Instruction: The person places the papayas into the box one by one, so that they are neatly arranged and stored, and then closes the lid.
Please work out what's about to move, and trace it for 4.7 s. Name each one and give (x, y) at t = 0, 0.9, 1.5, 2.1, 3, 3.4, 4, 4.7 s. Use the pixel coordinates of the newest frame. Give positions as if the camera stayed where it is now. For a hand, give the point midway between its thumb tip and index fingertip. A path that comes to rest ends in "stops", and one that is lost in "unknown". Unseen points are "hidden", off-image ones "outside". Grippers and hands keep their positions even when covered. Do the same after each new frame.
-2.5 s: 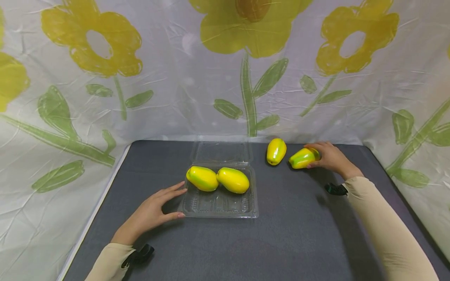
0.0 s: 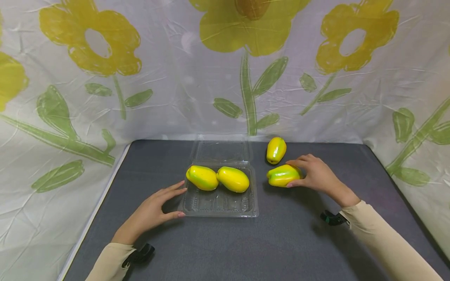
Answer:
yellow-green papaya: (283, 176) (263, 175) (246, 178) (237, 184) (222, 192) (215, 194) (206, 197) (201, 198)
right hand: (283, 175) (262, 176) (246, 179) (237, 183) (221, 190) (214, 193) (206, 196) (201, 197)

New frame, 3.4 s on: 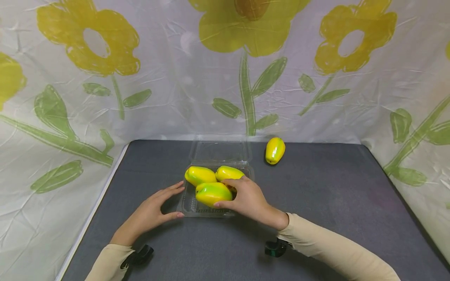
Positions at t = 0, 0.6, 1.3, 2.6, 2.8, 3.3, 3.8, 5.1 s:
yellow-green papaya: (214, 194) (205, 198) (200, 199) stops
right hand: (213, 193) (205, 196) (200, 198) (200, 199) (200, 199) (210, 195) (231, 181) (270, 148)

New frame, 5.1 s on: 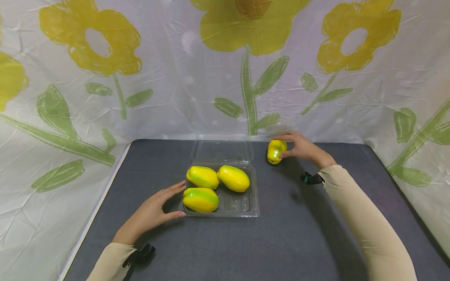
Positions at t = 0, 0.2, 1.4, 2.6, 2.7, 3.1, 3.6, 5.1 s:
yellow papaya: (277, 151) (277, 150) (274, 150) (272, 151) (272, 151) (273, 150) (275, 151) (270, 159)

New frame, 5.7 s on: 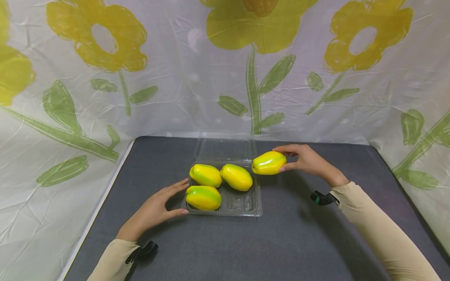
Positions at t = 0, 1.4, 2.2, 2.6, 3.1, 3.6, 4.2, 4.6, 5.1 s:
yellow papaya: (269, 163) (255, 173) (244, 184) (240, 187) (236, 191) (236, 195) stops
right hand: (271, 161) (258, 171) (247, 182) (244, 184) (240, 189) (238, 194) (238, 197) stops

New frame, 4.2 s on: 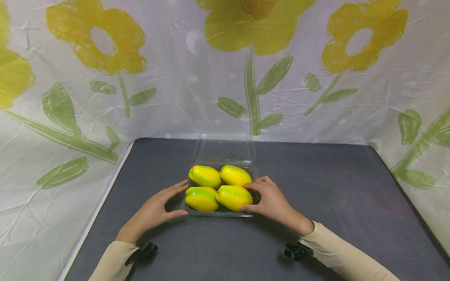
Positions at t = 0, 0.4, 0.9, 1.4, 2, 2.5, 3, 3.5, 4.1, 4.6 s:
right hand: (237, 197) (238, 199) (238, 199) (238, 199) (245, 176) (253, 153) (249, 148) (249, 148) (249, 147) (250, 143)

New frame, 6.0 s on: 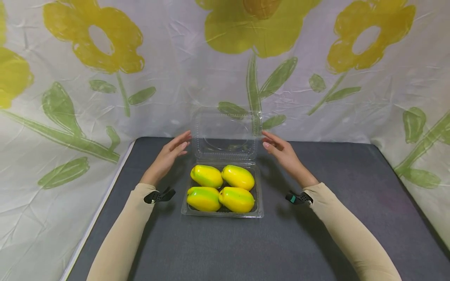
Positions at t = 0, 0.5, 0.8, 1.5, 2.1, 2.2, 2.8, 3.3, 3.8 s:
clear plastic box's hinged lid: (226, 135) (226, 136) (225, 142) (223, 167) (223, 180) (223, 184) (223, 188) stops
left hand: (185, 138) (183, 145) (182, 154) (177, 172) (180, 177) (182, 178) (183, 188) (184, 191) (185, 192)
right hand: (259, 138) (260, 145) (261, 153) (263, 172) (260, 180) (259, 181) (255, 189) (255, 193) (254, 194)

